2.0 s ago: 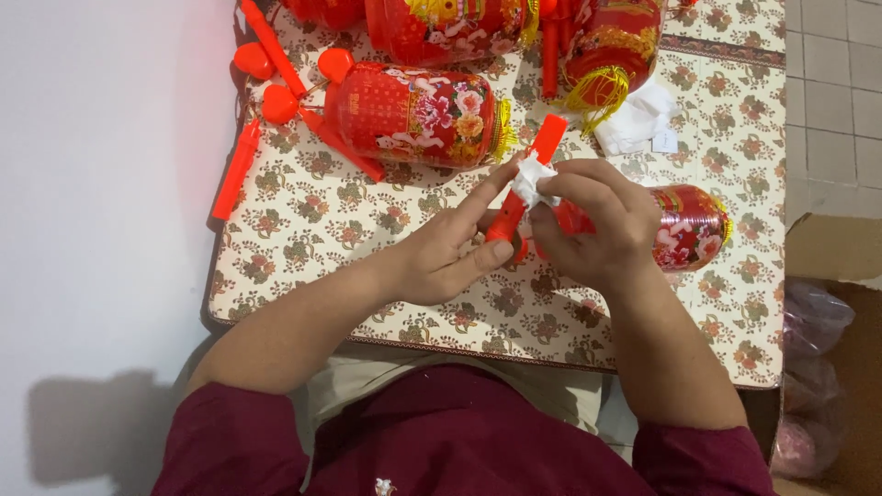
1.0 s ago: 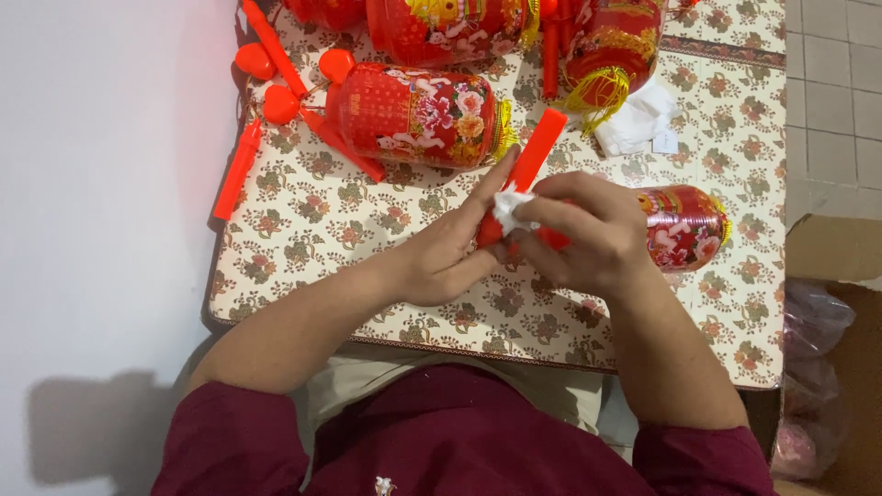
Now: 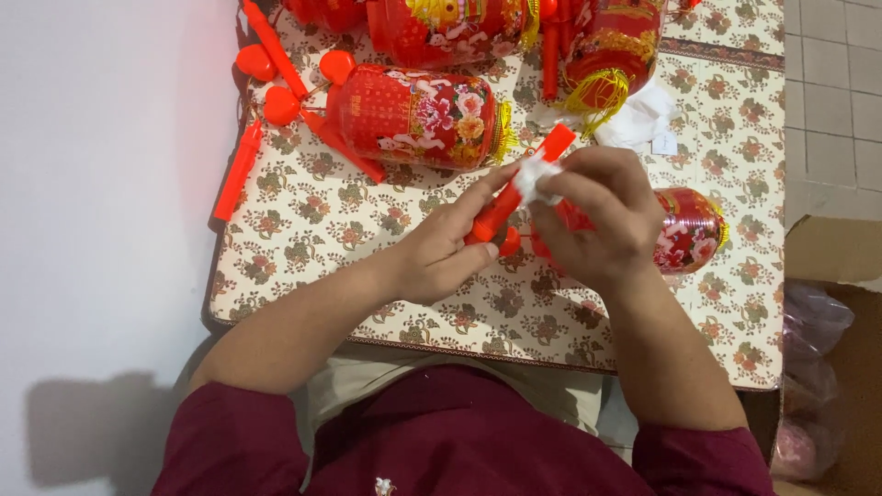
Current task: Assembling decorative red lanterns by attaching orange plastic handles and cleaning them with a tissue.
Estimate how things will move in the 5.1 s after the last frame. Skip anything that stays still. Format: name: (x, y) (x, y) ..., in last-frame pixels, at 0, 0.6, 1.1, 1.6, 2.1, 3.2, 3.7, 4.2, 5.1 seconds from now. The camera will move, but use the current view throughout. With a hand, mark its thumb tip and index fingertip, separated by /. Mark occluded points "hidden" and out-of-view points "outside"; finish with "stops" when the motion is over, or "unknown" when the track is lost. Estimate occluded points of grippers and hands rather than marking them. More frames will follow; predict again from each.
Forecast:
crumpled white tissue: (535, 179) (508, 214) (525, 201) (534, 200) (536, 195) (537, 198) (527, 198) (528, 202) (524, 195)
left hand: (479, 241)/(509, 160) (481, 254)/(510, 174) (505, 248)/(526, 165) (496, 225)/(508, 187) (498, 227)/(516, 184) (495, 229)/(512, 179) (494, 224)/(518, 167) (502, 232)/(523, 168) (504, 237)/(534, 176)
right hand: (541, 188)/(544, 186) (516, 218)/(517, 220) (525, 211)/(534, 205) (534, 199)/(545, 205) (534, 202)/(539, 206) (533, 212)/(544, 208) (529, 202)/(532, 205) (532, 205)/(538, 210) (532, 208)/(534, 201)

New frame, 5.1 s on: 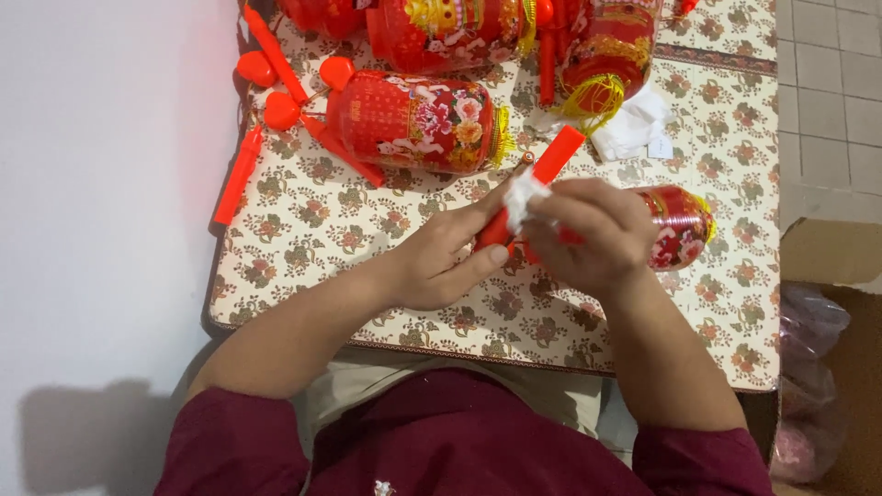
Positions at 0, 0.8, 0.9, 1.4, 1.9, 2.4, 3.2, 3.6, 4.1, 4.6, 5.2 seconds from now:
orange plastic lantern handle: (531, 187) (537, 169) (538, 172) (546, 172) (535, 189) (540, 193) (537, 178) (539, 178) (541, 176) (528, 192) (536, 185)
crumpled white tissue: (522, 198) (518, 194) (504, 211) (529, 189) (560, 162) (592, 144) (512, 207) (514, 201) (521, 192) (550, 174) (601, 143)
right hand: (530, 212)/(532, 204) (525, 211)/(529, 208) (510, 227)/(513, 220) (534, 202)/(541, 202) (558, 182)/(566, 175) (586, 165)/(595, 158) (514, 221)/(520, 211) (520, 215)/(528, 214) (525, 204)/(530, 206) (551, 195)/(559, 188) (592, 156)/(614, 146)

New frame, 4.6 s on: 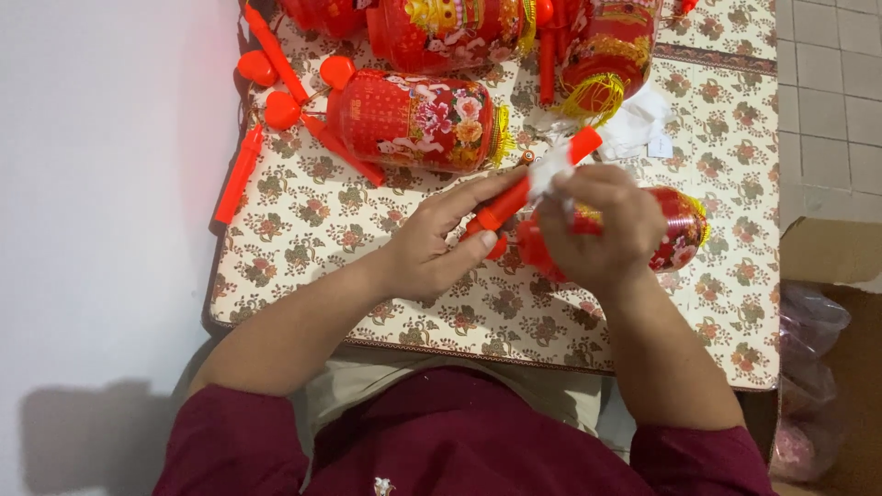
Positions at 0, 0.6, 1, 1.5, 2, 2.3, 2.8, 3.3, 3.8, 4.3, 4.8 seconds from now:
orange plastic lantern handle: (528, 190) (536, 183) (532, 184) (525, 189) (523, 185) (525, 190) (520, 185) (523, 184) (521, 189) (516, 176) (519, 179)
crumpled white tissue: (550, 172) (601, 141) (557, 162) (555, 168) (581, 145) (529, 181) (536, 171) (564, 159) (556, 166) (555, 165) (545, 170)
left hand: (495, 228)/(523, 167) (491, 230)/(524, 167) (494, 241)/(522, 178) (478, 225)/(518, 179) (479, 222)/(523, 180) (481, 219)/(523, 175) (478, 216)/(519, 169) (476, 219)/(517, 177) (490, 234)/(518, 171) (486, 227)/(511, 167) (505, 234)/(512, 176)
right hand: (551, 193)/(559, 186) (592, 154)/(614, 144) (557, 176)/(567, 169) (560, 183)/(564, 171) (581, 164)/(587, 157) (543, 197)/(544, 198) (548, 184)/(548, 192) (571, 170)/(571, 170) (558, 182)/(563, 177) (549, 182)/(561, 180) (548, 184)/(550, 184)

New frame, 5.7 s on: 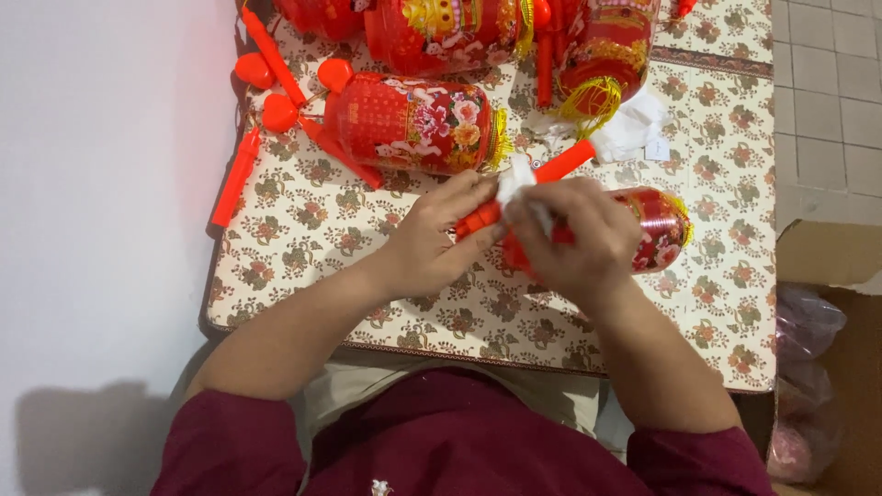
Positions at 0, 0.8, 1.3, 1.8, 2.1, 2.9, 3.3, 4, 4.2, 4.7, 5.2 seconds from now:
orange plastic lantern handle: (528, 186) (455, 179) (471, 206) (481, 207) (484, 213) (465, 198) (450, 214) (391, 282) hidden hidden hidden
crumpled white tissue: (517, 183) (525, 155) (517, 181) (522, 180) (517, 181) (543, 173) (528, 177) (510, 176) (510, 179) (507, 186) (521, 181)
orange heart-shaped plastic piece: (487, 260) (487, 260) (487, 260) hidden hidden (550, 225) (523, 222) (507, 226) (502, 231) stops
left hand: (508, 232)/(520, 189) (489, 213)/(498, 188) (489, 228)/(489, 187) (496, 221)/(491, 202) (499, 230)/(500, 201) (475, 210)/(480, 188) (467, 232)/(483, 219) (479, 229)/(471, 255) (473, 224)/(465, 247) (483, 244)/(486, 229) (486, 262)/(500, 222)
right hand: (516, 202)/(525, 198) (501, 224)/(506, 173) (516, 220)/(511, 209) (517, 216)/(518, 206) (509, 228)/(511, 208) (536, 237)/(537, 210) (518, 235)/(518, 209) (501, 237)/(501, 204) (501, 256)/(500, 210) (492, 267)/(500, 218) (504, 247)/(517, 216)

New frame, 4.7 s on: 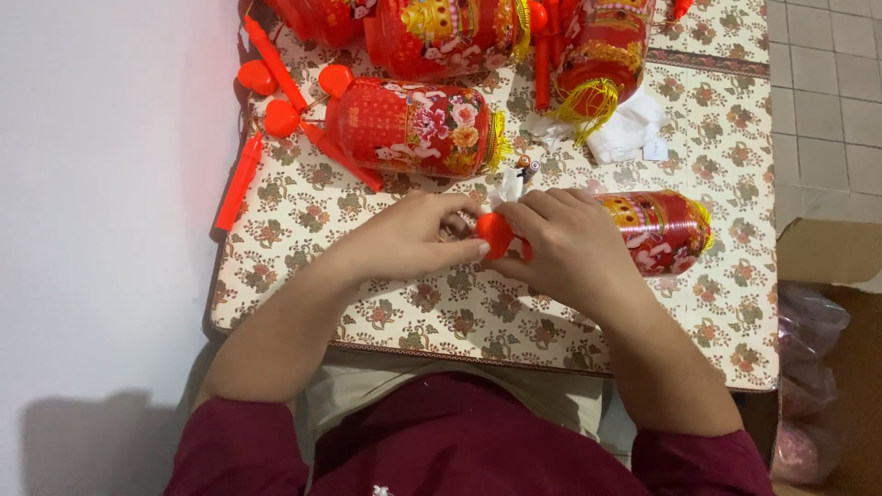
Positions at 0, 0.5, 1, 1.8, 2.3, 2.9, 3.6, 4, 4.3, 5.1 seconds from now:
crumpled white tissue: (506, 189) (519, 184) (497, 225) (493, 224) (496, 216) (490, 236) (489, 225) (488, 219) (487, 236) (492, 224)
orange heart-shaped plastic piece: (493, 234) (493, 231) (486, 236) (485, 242) (487, 234) (489, 220) (484, 237) (488, 237) (492, 217) (483, 230)
left hand: (483, 246)/(485, 231) (486, 264)/(499, 224) (483, 253)/(509, 210) (476, 280)/(501, 225) (483, 273)/(498, 227) (487, 262)/(499, 213) (490, 264)/(506, 217) (487, 271)/(504, 222) (487, 273)/(503, 227) (479, 262)/(494, 215)
right hand: (492, 269)/(500, 220) (503, 249)/(516, 219) (501, 243)/(499, 230) (495, 242)/(495, 225) (504, 234)/(507, 220) (494, 250)/(491, 237) (495, 241)/(493, 233) (496, 232)/(494, 226) (499, 250)/(498, 241) (504, 240)/(505, 233)

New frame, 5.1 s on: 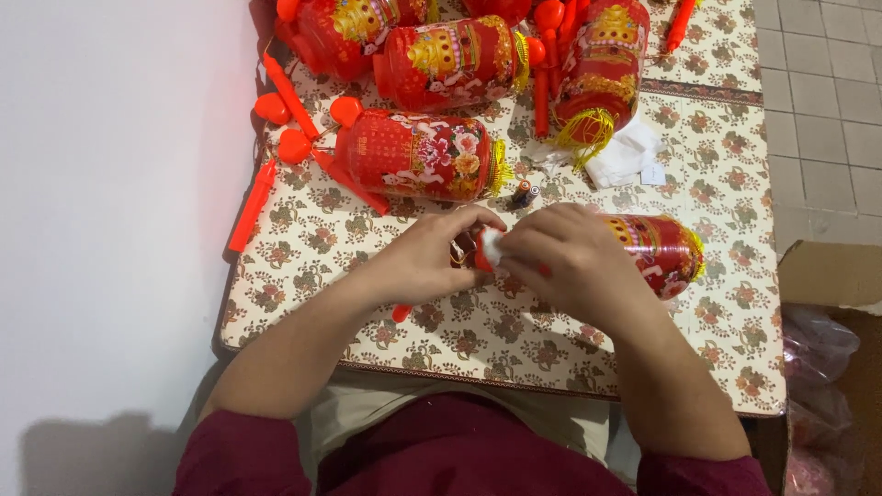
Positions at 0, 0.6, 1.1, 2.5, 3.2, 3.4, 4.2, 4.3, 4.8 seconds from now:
crumpled white tissue: (492, 247) (504, 236) (506, 234) (510, 244) (505, 240) (498, 244) (479, 252) (478, 251) (484, 255)
orange heart-shaped plastic piece: (482, 254) (486, 246) (488, 246) (493, 246) (487, 240) (485, 244) (494, 235) (495, 236) (487, 241)
left hand: (479, 283)/(494, 239) (490, 277)/(500, 220) (484, 270)/(491, 236) (499, 252)/(502, 232) (497, 268)/(498, 236) (502, 273)/(501, 236) (500, 280)/(512, 226) (501, 281)/(512, 224) (497, 287)/(511, 237)
right hand: (503, 262)/(504, 256) (506, 254)/(512, 239) (504, 251)/(511, 232) (512, 265)/(513, 234) (499, 260)/(501, 230) (497, 261)/(495, 230) (499, 262)/(493, 248) (497, 261)/(494, 248) (495, 272)/(493, 262)

